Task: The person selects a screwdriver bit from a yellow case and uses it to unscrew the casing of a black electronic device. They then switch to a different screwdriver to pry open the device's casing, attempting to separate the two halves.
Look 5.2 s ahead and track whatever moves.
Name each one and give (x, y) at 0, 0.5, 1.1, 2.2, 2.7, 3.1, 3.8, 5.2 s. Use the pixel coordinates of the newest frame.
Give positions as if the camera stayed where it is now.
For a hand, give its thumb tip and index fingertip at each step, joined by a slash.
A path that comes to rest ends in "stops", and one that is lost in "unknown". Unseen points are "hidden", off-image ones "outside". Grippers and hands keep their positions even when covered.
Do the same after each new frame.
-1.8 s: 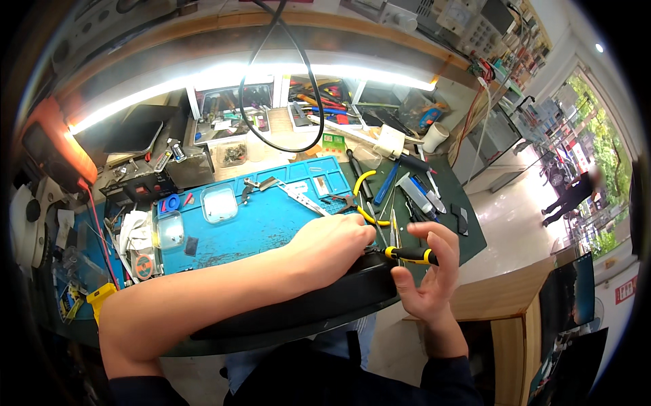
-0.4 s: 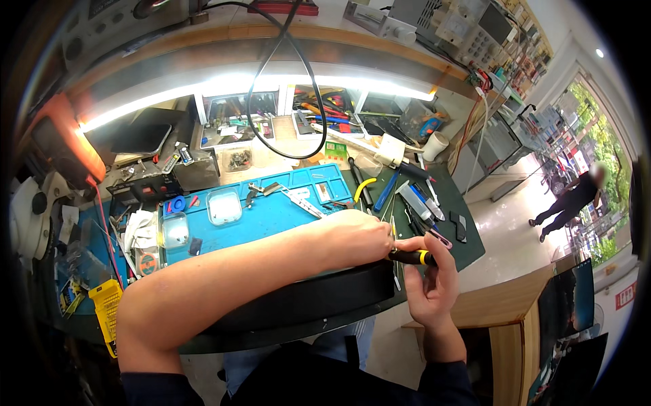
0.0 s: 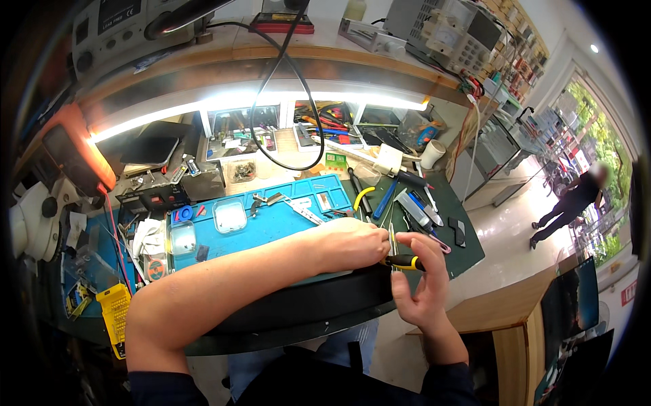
long black electronic device: (300, 298) (303, 295) (297, 299) (311, 294) (278, 291) (267, 307) (261, 333) (260, 331)
yellow and black screwdriver: (403, 262) (408, 260) (446, 281) (390, 300) (428, 313) (400, 339) (346, 367) (355, 352)
left hand: (372, 255)/(369, 251) (369, 254)/(368, 250) (368, 256)/(368, 249) (285, 328)/(297, 268) (247, 314)/(279, 263) (238, 317)/(272, 272) (243, 336)/(267, 287) (238, 324)/(262, 277)
right hand: (395, 266)/(412, 236) (395, 273)/(413, 240) (427, 282)/(437, 262) (368, 312)/(383, 261) (419, 307)/(408, 304) (400, 325)/(390, 330) (345, 373)/(331, 343) (359, 355)/(331, 339)

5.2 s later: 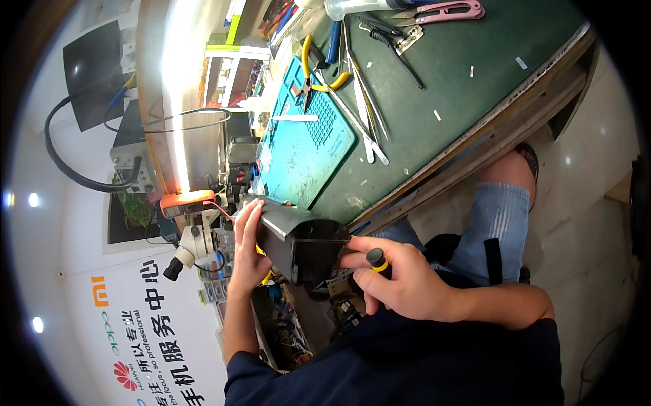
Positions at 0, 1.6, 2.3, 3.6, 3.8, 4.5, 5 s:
long black electronic device: (295, 243) (299, 215) (303, 207) (307, 144) (295, 151) (270, 205) (270, 205)
yellow and black screwdriver: (379, 264) (355, 203) (350, 209) hidden hidden hidden hidden
left hand: (280, 241)/(260, 203) (288, 231)/(274, 186) (296, 230)/(275, 183) (296, 281)/(276, 280) (323, 287)/(312, 288) (397, 314)/(400, 315) (414, 320)/(417, 321)
right hand: (358, 273)/(345, 246) (340, 234)/(366, 186) (338, 237)/(359, 191) (301, 158)/(269, 120) (279, 171)/(252, 137) (431, 249)/(429, 232) (414, 252)/(411, 239)

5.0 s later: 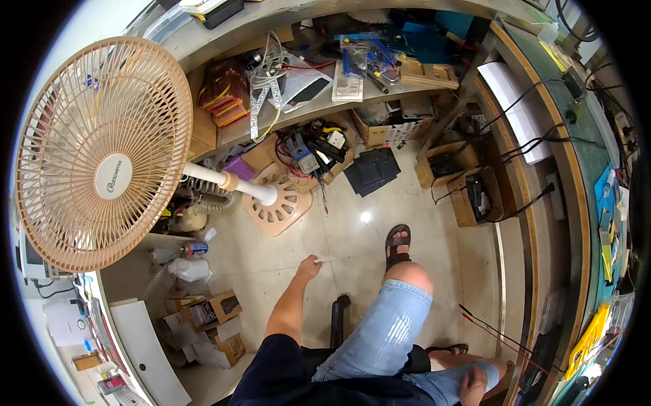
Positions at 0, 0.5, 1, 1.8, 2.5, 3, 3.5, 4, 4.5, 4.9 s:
long orange-handled screwdriver: hidden hidden hidden hidden hidden hidden hidden (314, 158) (313, 175) (316, 173)
left hand: (320, 262)/(315, 258) (317, 253)/(313, 248) (342, 264)/(337, 261) (363, 237)/(358, 235) (350, 160)/(349, 163) (306, 156)/(302, 158) (332, 158)/(326, 152) (335, 174)/(328, 165) (318, 195)/(314, 198) (322, 198)/(319, 202)
right hand: (465, 375)/(473, 365) (458, 378)/(466, 368) (460, 385)/(462, 379) (467, 403)/(470, 397) (467, 392)/(469, 388) (467, 395)/(472, 392) (468, 388)/(474, 387) (472, 384)/(477, 382) stops

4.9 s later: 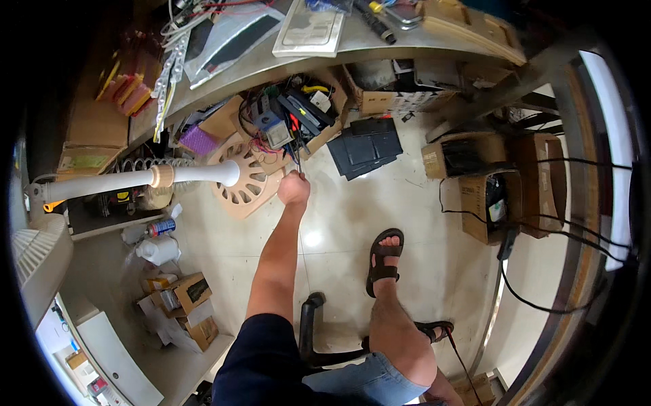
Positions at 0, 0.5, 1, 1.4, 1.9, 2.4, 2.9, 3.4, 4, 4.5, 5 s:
long orange-handled screwdriver: (297, 144) (288, 151) outside outside outside outside outside outside outside outside hidden
left hand: (302, 176)/(299, 180) (271, 157)/(264, 165) outside outside unknown

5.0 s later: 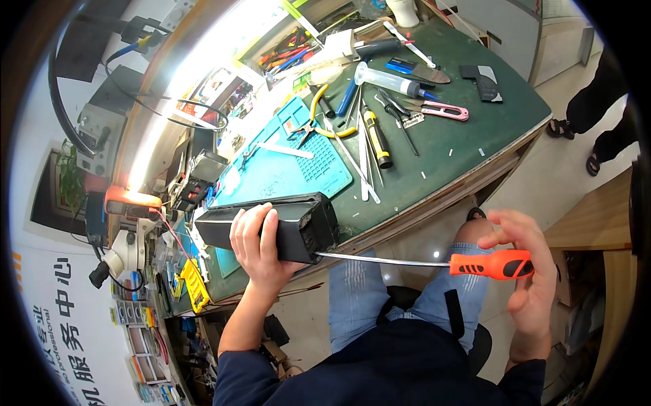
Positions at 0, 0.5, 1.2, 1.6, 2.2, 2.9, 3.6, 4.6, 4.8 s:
long black electronic device: (270, 227) (269, 227) (258, 222) (256, 226) (266, 228) (271, 225) (263, 223) (256, 224) (254, 224)
long orange-handled screwdriver: (440, 264) (442, 260) (458, 246) (467, 241) (446, 254) (443, 257) (442, 253) (416, 250) (400, 240)
left hand: (310, 239)/(270, 208) (312, 242)/(270, 208) (330, 246)/(294, 203) (333, 247)/(300, 202) (324, 245)/(283, 204) (315, 245)/(274, 203) (342, 259)/(335, 227) (344, 252)/(340, 241) (345, 248)/(340, 240)
right hand: (507, 277)/(500, 225) (500, 275)/(502, 219) (519, 270)/(515, 222) (529, 254)/(516, 219) (510, 276)/(499, 240) (497, 271)/(495, 247) (493, 262)/(494, 238) (404, 254)/(420, 248) (404, 254)/(415, 247)

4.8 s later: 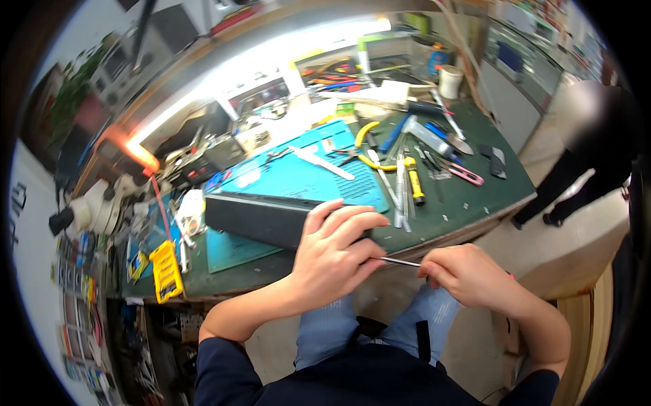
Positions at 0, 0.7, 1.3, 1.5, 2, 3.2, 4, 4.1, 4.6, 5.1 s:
long black electronic device: (285, 223) (278, 222) (303, 225) (310, 223) (314, 223) (309, 223) (307, 224) (307, 224) (304, 224) (301, 223)
long orange-handled screwdriver: (419, 265) (426, 259) (437, 272) (431, 273) (433, 272) (440, 270) (441, 270) (442, 276) (443, 270) (438, 271)
left hand: (375, 264)/(375, 256) (390, 267)/(385, 256) (365, 269)/(368, 240) (362, 269)/(362, 245) (358, 264)/(358, 251) (364, 268)/(372, 254) stops
right hand: (423, 275)/(429, 272) (425, 265)/(430, 264) (426, 279)/(419, 262) (423, 283)/(415, 266) (420, 286)/(409, 262) (414, 276)/(424, 274) (406, 272)/(422, 269) (409, 271)/(422, 274) (411, 271)/(424, 271) (411, 271)/(429, 271)

